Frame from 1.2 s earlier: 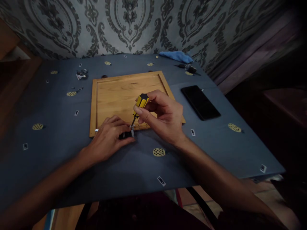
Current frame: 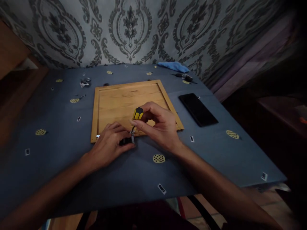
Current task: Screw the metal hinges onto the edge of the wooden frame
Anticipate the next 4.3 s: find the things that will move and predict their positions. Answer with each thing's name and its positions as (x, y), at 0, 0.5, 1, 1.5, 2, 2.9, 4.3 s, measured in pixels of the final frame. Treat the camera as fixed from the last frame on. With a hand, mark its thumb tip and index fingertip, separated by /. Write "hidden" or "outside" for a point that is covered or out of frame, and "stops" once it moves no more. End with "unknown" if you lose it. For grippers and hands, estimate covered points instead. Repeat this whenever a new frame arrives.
yellow and black screwdriver: (137, 119) (139, 117) (138, 118) (136, 118) (142, 115) (136, 117) (136, 119)
right hand: (127, 121)/(137, 120) (128, 118)/(142, 119) (127, 121)/(141, 119) (128, 120)/(132, 119) (129, 117)/(144, 117) (128, 121)/(132, 118) (127, 123)/(134, 122)

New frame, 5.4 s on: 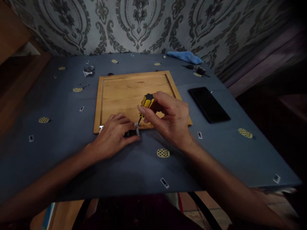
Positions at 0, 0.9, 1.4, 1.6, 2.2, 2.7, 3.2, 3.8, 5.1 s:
left hand: (140, 136)/(136, 133) (140, 134)/(133, 121) (119, 97)/(120, 107) (119, 99)/(121, 108) (127, 115)/(126, 118) (139, 138)/(137, 131) (139, 146)/(137, 132) (140, 141)/(137, 122) (137, 135)/(137, 121)

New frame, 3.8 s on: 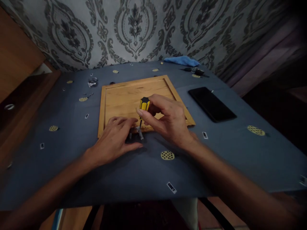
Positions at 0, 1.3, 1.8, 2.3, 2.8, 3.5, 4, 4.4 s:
left hand: (143, 144)/(139, 125) (140, 138)/(139, 124) (139, 139)/(137, 131) (141, 139)/(138, 134) (142, 138)/(140, 131) (140, 138)/(142, 131) (140, 137)/(137, 114) (140, 139)/(135, 113)

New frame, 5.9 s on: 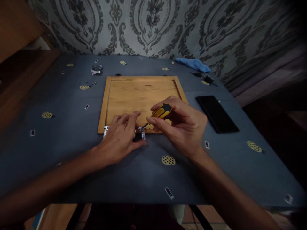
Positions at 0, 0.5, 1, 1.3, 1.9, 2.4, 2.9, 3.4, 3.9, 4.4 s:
yellow and black screwdriver: (159, 114) (152, 112) (164, 115) (164, 114) (161, 117) (161, 121) (161, 116) stops
right hand: (142, 117)/(151, 114) (143, 116)/(144, 108) (156, 114)/(167, 113) (153, 115)/(164, 113) (147, 121)/(163, 117) (152, 120)/(159, 122) (146, 118)/(154, 117) (144, 120)/(160, 119) (147, 119)/(162, 120) (146, 118)/(155, 113)

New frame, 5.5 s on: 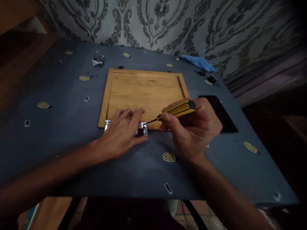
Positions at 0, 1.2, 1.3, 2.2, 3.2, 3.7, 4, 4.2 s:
yellow and black screwdriver: (173, 112) (168, 110) (168, 111) (171, 110) (188, 110) (171, 112) stops
right hand: (159, 112)/(172, 116) (156, 113)/(163, 112) (157, 113)/(166, 114) (157, 111)/(168, 115) (173, 110)/(184, 108) (157, 112)/(165, 112) (152, 116)/(160, 112) (152, 116)/(158, 117)

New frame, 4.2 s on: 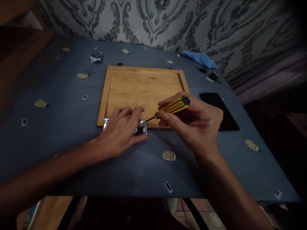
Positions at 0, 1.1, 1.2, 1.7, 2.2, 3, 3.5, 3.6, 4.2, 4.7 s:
yellow and black screwdriver: (169, 109) (175, 108) (175, 108) (174, 108) (170, 110) (170, 109) (174, 107) (179, 105) (172, 107) (171, 106)
right hand: (152, 114)/(159, 114) (162, 106)/(163, 111) (161, 107)/(163, 112) (159, 107)/(163, 113) (157, 109)/(158, 112) (156, 109)/(158, 114) (161, 107)/(162, 111) (164, 104)/(166, 110) (160, 106)/(164, 112) (159, 106)/(162, 109)

